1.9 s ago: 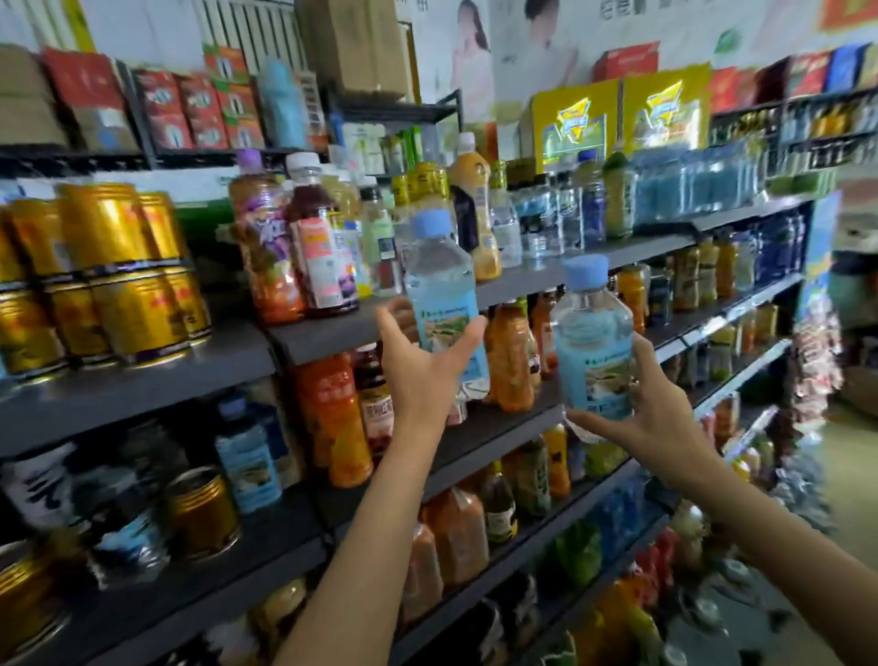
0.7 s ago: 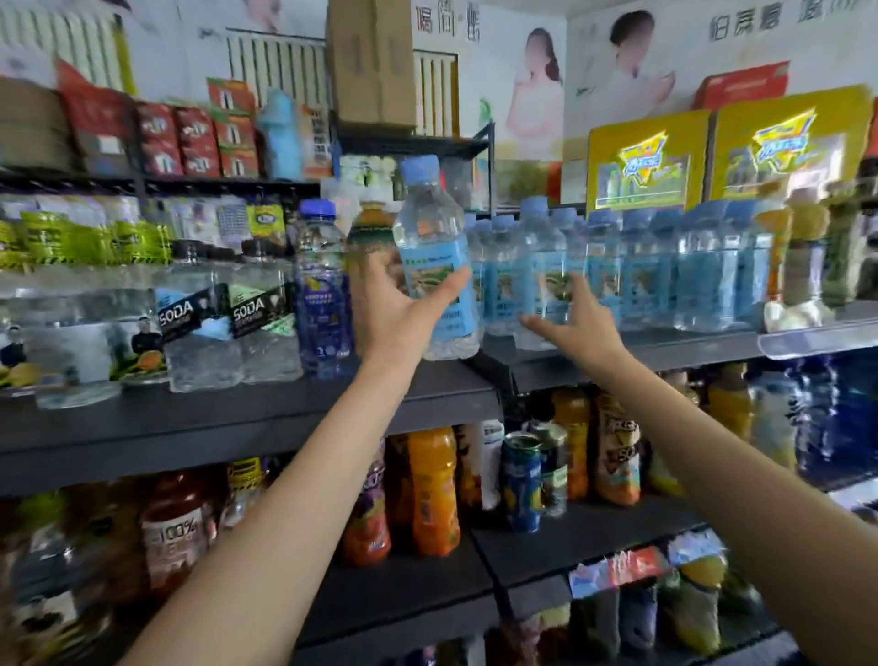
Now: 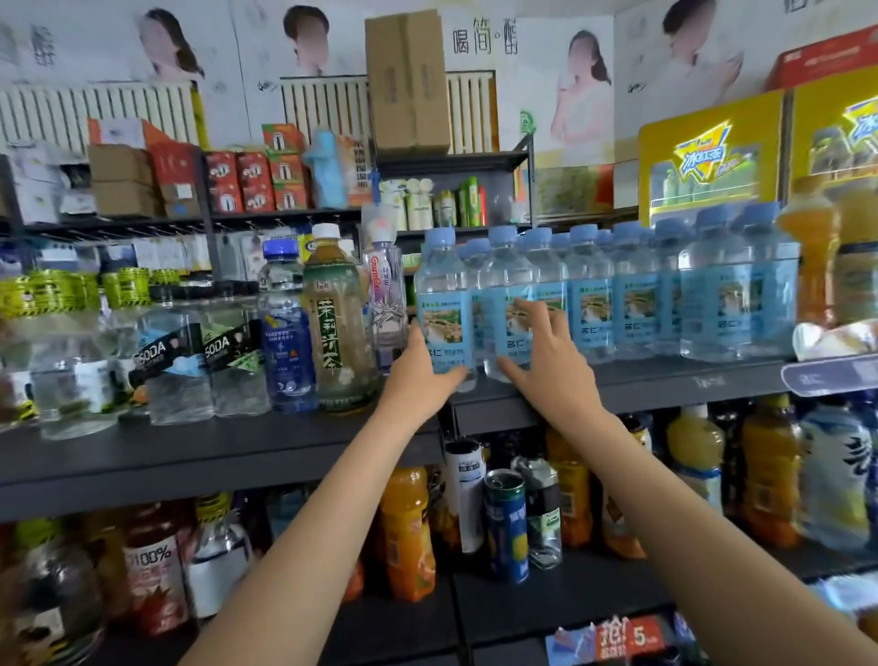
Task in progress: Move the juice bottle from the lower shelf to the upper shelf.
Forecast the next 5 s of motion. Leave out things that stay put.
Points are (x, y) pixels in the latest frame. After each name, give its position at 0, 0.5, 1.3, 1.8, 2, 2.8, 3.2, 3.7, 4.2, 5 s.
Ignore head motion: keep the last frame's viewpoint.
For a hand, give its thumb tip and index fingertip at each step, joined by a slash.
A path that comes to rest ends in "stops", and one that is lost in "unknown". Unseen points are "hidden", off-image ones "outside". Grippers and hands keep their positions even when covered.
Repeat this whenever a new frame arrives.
water bottle with light blue label: (509, 305) (488, 304) (490, 307) (490, 307) (490, 307) hidden hidden hidden hidden hidden
blue can with green rim and yellow fruit: (506, 526) (506, 526) (506, 526) (461, 564) (300, 653) outside outside outside outside outside
left hand: (466, 362)/(437, 319) (462, 356)/(424, 319) (392, 559)/(405, 543) (358, 641)/(351, 574) outside/(308, 627) outside outside outside outside outside
right hand: (496, 352)/(514, 303) (500, 347)/(488, 325) (506, 527)/(512, 476) (432, 564)/(452, 537) (252, 642)/(289, 586) outside outside outside outside outside

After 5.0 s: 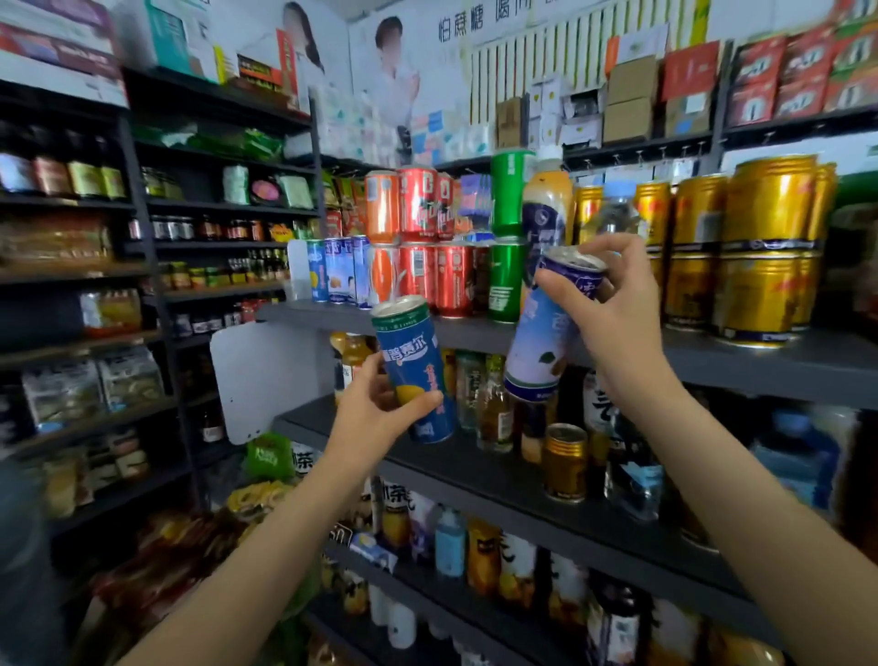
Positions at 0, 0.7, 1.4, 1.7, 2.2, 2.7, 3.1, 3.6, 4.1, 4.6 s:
blue can with green rim and yellow fruit: (413, 371) (259, 265) (304, 274) (311, 271) (305, 269) (300, 272) (300, 272) (300, 272) hidden hidden
blue and white almond drink can: (551, 325) (329, 260) (350, 278) (357, 279) (349, 275) (350, 271) (350, 271) (350, 271) hidden hidden
orange 100% juice bottle: (357, 373) (357, 373) (357, 373) (357, 373) (357, 373) (355, 377) (382, 387) (417, 408) (807, 539) hidden
left hand: (439, 391)/(409, 345) (273, 276)/(263, 255) (308, 284)/(302, 260) (315, 297)/(300, 264) (312, 294)/(290, 264) (299, 387)/(304, 370) (337, 399)/(340, 378) (399, 461)/(417, 419) (743, 644)/(738, 508) outside
right hand: (535, 270)/(581, 248) (290, 232)/(303, 220) (307, 259)/(321, 238) (321, 279)/(330, 233) (317, 270)/(313, 244) (337, 387)/(367, 370) (362, 397)/(394, 379) (393, 430)/(422, 401) (745, 574)/(788, 536) unknown

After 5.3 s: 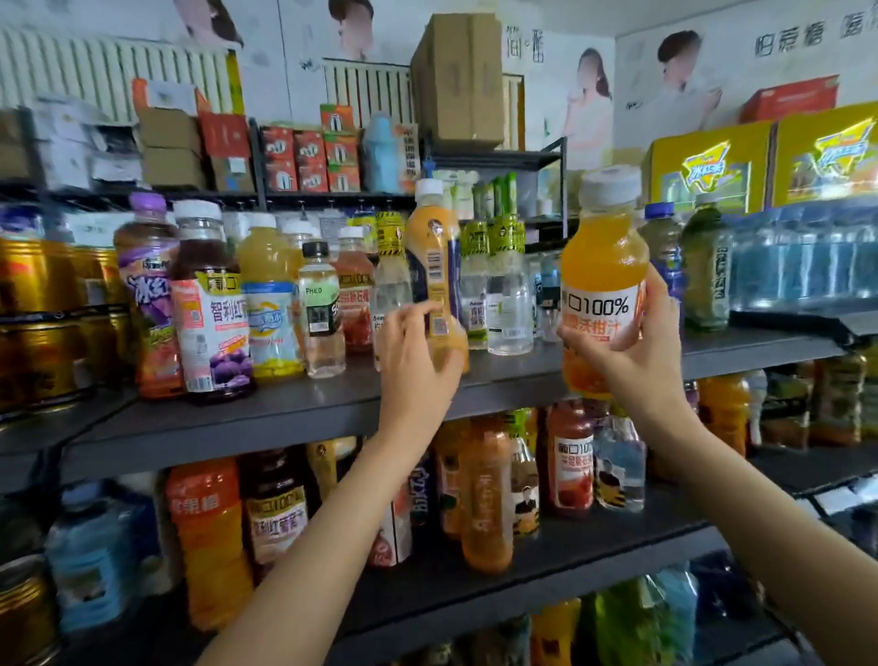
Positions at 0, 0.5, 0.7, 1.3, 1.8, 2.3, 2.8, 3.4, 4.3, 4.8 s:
orange 100% juice bottle: (604, 286) (596, 276) (592, 276) (405, 245) (344, 296) (320, 297) stops
clear soda bottle with green and black label: (321, 310) (321, 310) (321, 310) (321, 291) (287, 320) (211, 328) (413, 290) (652, 285) (647, 283) (644, 286)
left hand: (451, 343)/(440, 305) (465, 338)/(456, 305) (465, 335)/(453, 304) (340, 316)/(285, 283) (298, 325)/(250, 280) (221, 362)/(186, 306) (410, 359)/(376, 280) (604, 320)/(595, 289) (597, 323)/(586, 305) (420, 355)/(432, 320)
right hand: (557, 332)/(621, 261) (578, 295)/(584, 268) (580, 297)/(579, 265) (379, 294)/(411, 220) (304, 315)/(360, 267) (322, 330)/(345, 295) (416, 317)/(435, 267) (625, 300)/(679, 253) (630, 305)/(659, 264) (494, 318)/(529, 281)

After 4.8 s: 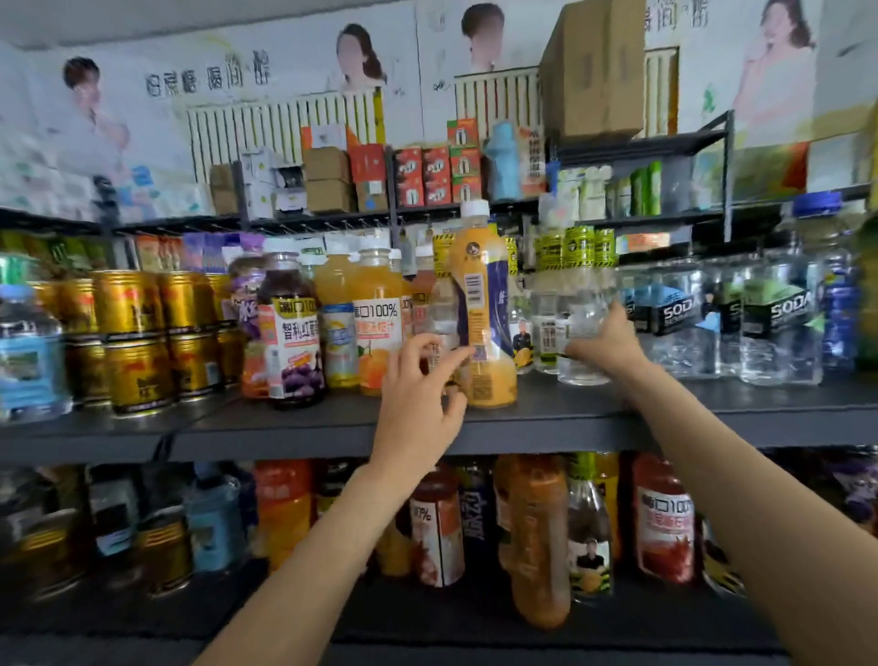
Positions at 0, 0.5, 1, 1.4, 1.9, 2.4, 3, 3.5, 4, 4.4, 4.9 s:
clear honey water bottle with green neck wrap: (584, 309) (557, 311) stops
dark grape juice bottle: (289, 327) (289, 327) (289, 327) (289, 327) (299, 320) (372, 321) (312, 324) (289, 322) stops
iced tea bottle with purple cap: (250, 319) (250, 319) (250, 319) (250, 319) (250, 319) (256, 316) (221, 322) (152, 326) (305, 494) (508, 562) (643, 519)
left hand: (453, 383)/(470, 346) (452, 385)/(474, 337) (429, 375)/(442, 339) (288, 358)/(258, 331) (206, 400)/(195, 359) (277, 346)/(251, 328) (241, 363)/(232, 336) (173, 377)/(170, 338) (300, 579)/(313, 486) (430, 570)/(439, 523) (452, 530)/(415, 496)
right hand: (558, 344)/(610, 300) (541, 359)/(598, 329) (538, 326)/(590, 298) (384, 298)/(395, 263) (259, 365)/(318, 316) (329, 365)/(385, 327) (279, 377)/(321, 333) (265, 371)/(313, 334) (232, 541)/(277, 488) (478, 592)/(512, 543) (615, 508)/(663, 504)

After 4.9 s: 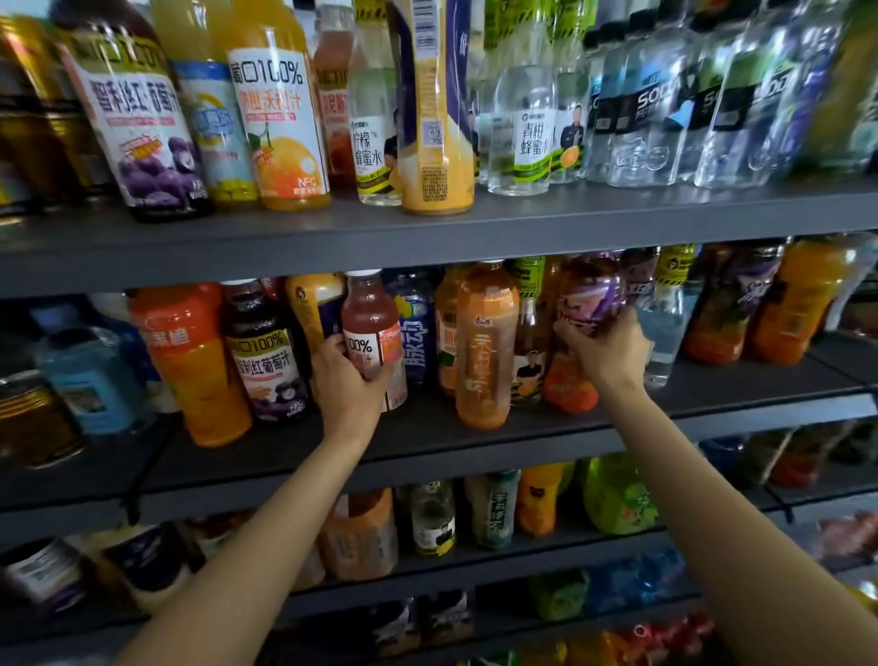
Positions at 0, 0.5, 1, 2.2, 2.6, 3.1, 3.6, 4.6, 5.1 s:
orange 100% juice bottle: (279, 99) (279, 99) (279, 99) (279, 99) (277, 89) (276, 77) (229, 84) stops
dark grape juice bottle: (134, 103) (134, 103) (134, 103) (146, 94) (139, 91) (95, 79) stops
red pomegranate juice bottle: (372, 341) (372, 341) (373, 353) (186, 85) (256, 88) (320, 75) (307, 77) (297, 85) (297, 85)
left hand: (394, 360)/(349, 331) (304, 390)/(267, 359) (236, 416)/(229, 356) (185, 177)/(150, 135) (176, 172)/(121, 121) (308, 135)/(234, 79) (260, 141)/(161, 59) (171, 185)/(136, 98) (205, 396)/(173, 349)
right hand: (558, 322)/(600, 315) (419, 358)/(439, 314) (344, 386)/(402, 334) (168, 161)/(205, 112) (219, 159)/(288, 119) (297, 167)/(353, 49) (307, 178)/(292, 87) (255, 186)/(243, 154) (224, 372)/(250, 313)

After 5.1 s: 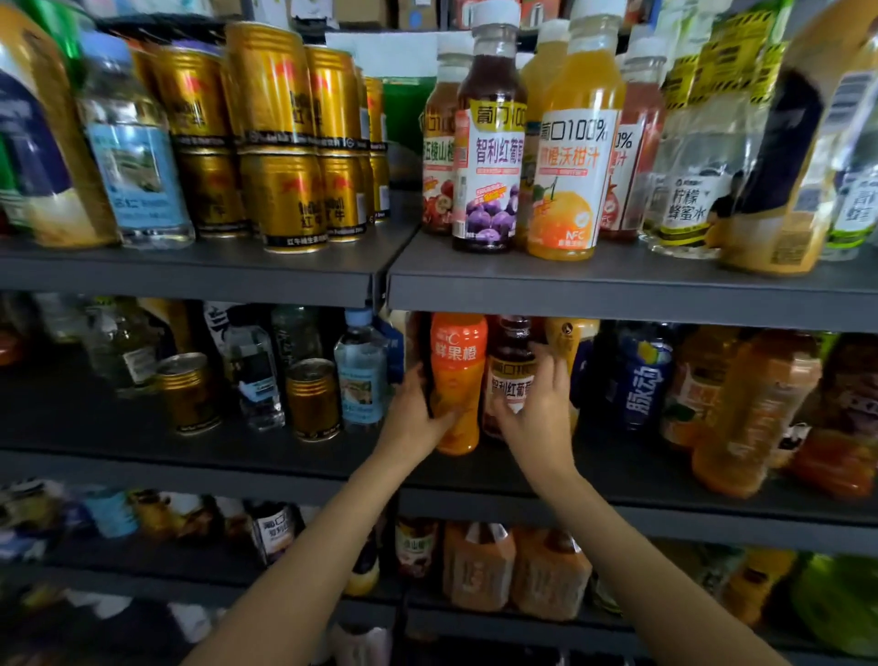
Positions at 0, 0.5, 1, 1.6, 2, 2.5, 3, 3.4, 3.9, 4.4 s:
orange 100% juice bottle: (576, 137) (576, 137) (576, 137) (576, 137) (610, 146) (628, 138) stops
dark grape juice bottle: (510, 378) (516, 382) (622, 192) (472, 134) (457, 139) (448, 136) (452, 137) (514, 140) (518, 137) (486, 156)
yellow drink bottle with blue label: (540, 103) (540, 103) (540, 103) (540, 103) (540, 103) (540, 135) (595, 119) (627, 123) (633, 127) (542, 117)
left hand: (468, 407)/(436, 359) (450, 404)/(433, 363) (435, 225)/(439, 176) (496, 224)/(445, 114) (482, 222)/(432, 129) (470, 216)/(428, 139) (470, 227)/(435, 170) (542, 217)/(496, 177) (552, 208)/(490, 183) (388, 235)/(376, 189)
right hand: (495, 390)/(527, 340) (485, 394)/(542, 357) (549, 283)/(642, 152) (500, 123)/(560, 81) (569, 161)/(670, 93) (519, 139)/(592, 61) (569, 138)/(676, 20) (596, 137)/(697, 29) (591, 139)/(685, 40) (502, 176)/(586, 71)

